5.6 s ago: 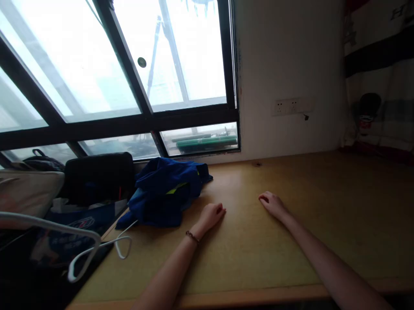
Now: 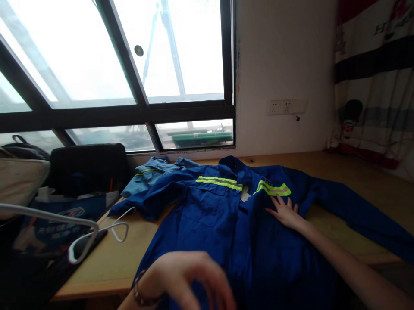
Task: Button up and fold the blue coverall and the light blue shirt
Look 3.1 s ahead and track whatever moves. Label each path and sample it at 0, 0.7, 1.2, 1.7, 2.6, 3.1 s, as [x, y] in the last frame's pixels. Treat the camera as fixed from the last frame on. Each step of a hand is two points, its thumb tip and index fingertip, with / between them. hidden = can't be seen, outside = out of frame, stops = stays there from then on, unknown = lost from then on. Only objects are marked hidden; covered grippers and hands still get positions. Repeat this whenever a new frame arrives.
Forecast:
dark blue coverall with reflective stripes: [243, 228] [241, 224] [234, 217] [235, 217] [245, 223] [242, 216]
left hand: [224, 286]/[237, 272] [227, 208]/[224, 195] [222, 203]/[218, 192] [220, 199]/[216, 190] [241, 198]/[239, 190] [238, 189]/[240, 187]
right hand: [268, 207]/[270, 196] [243, 181]/[245, 175] [239, 165]/[242, 162] [256, 151]/[257, 149] [252, 188]/[253, 185] [248, 192]/[246, 189]

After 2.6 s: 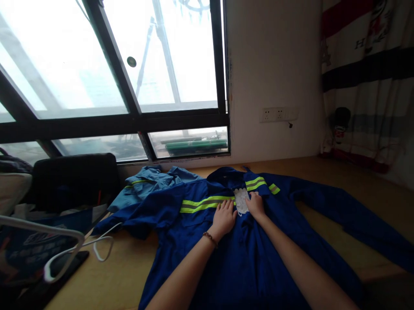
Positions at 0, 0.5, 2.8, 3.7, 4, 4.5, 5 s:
dark blue coverall with reflective stripes: [241, 237] [238, 230] [235, 232] [235, 233] [235, 233] [235, 234] [234, 229]
left hand: [236, 210]/[234, 201] [232, 200]/[235, 198] [233, 195]/[232, 197] [231, 198]/[228, 199] [231, 198]/[226, 196] [233, 198]/[228, 193] [233, 189]/[229, 186]

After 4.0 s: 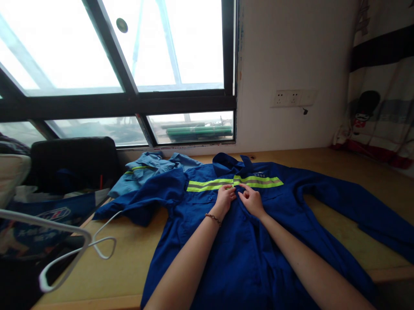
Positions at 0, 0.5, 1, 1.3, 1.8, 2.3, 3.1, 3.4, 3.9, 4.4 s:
dark blue coverall with reflective stripes: [241, 226] [240, 226] [240, 220] stops
left hand: [237, 189]/[232, 186] [240, 189]/[234, 184] [239, 180]/[235, 176] [238, 177]/[236, 172] [242, 202]/[243, 199] [243, 200]/[237, 196] [241, 198]/[238, 197] [241, 196]/[238, 197] [239, 199]/[234, 193] [240, 196]/[235, 193]
right hand: [241, 193]/[239, 185] [240, 196]/[239, 185] [244, 207]/[242, 205] [246, 195]/[243, 193] [252, 191]/[247, 190] [247, 195]/[243, 194] [244, 197]/[243, 196] [242, 199]/[243, 200] [241, 200]/[239, 193] [243, 198]/[239, 191]

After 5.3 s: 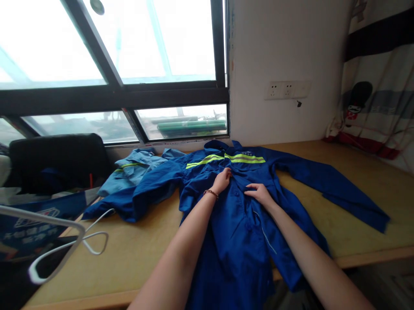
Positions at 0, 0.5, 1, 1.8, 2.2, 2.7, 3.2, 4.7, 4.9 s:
dark blue coverall with reflective stripes: [237, 200] [241, 205] [238, 207] [236, 210] [237, 209] [237, 209] [237, 210] [234, 197] [235, 189]
left hand: [231, 177]/[234, 171] [240, 204]/[240, 201] [240, 202]/[234, 198] [238, 197]/[235, 195] [237, 195]/[235, 194] [239, 196]/[236, 196] [236, 196]/[231, 194] [235, 183]/[238, 176] [234, 176]/[237, 170]
right hand: [246, 193]/[245, 188] [246, 194]/[245, 192] [245, 197]/[239, 195] [248, 188]/[241, 189] [246, 190]/[240, 191] [240, 196]/[240, 197] [237, 200]/[238, 197] [241, 207]/[247, 206] [239, 197]/[243, 195]

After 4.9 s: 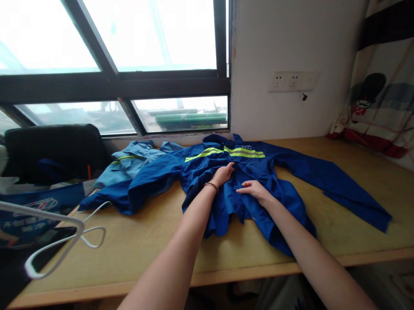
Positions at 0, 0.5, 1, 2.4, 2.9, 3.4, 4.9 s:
left hand: [233, 172]/[236, 165] [238, 177]/[237, 166] [237, 194]/[236, 191] [239, 189]/[237, 189] [239, 189]/[236, 189] [235, 191]/[231, 187] [235, 189]/[231, 183]
right hand: [237, 194]/[241, 191] [248, 185]/[246, 185] [249, 182]/[243, 183] [244, 188]/[243, 188] [239, 194]/[238, 192] [238, 194]/[238, 188] [239, 192]/[240, 185]

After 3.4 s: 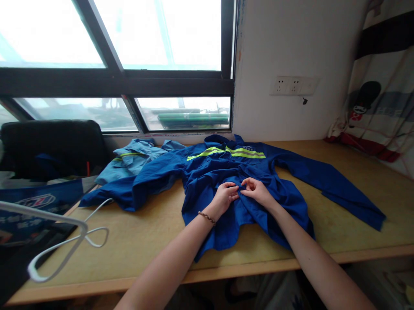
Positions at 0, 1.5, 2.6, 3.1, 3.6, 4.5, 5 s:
left hand: [239, 189]/[235, 185] [239, 186]/[235, 181] [250, 219]/[249, 216] [244, 185]/[239, 187] [247, 186]/[245, 186] [249, 190]/[245, 190] [246, 190]/[241, 190]
right hand: [242, 192]/[242, 186] [243, 190]/[244, 183] [265, 182]/[259, 186] [259, 186]/[254, 191] [258, 188]/[253, 190] [248, 195]/[250, 195] [247, 194]/[248, 191]

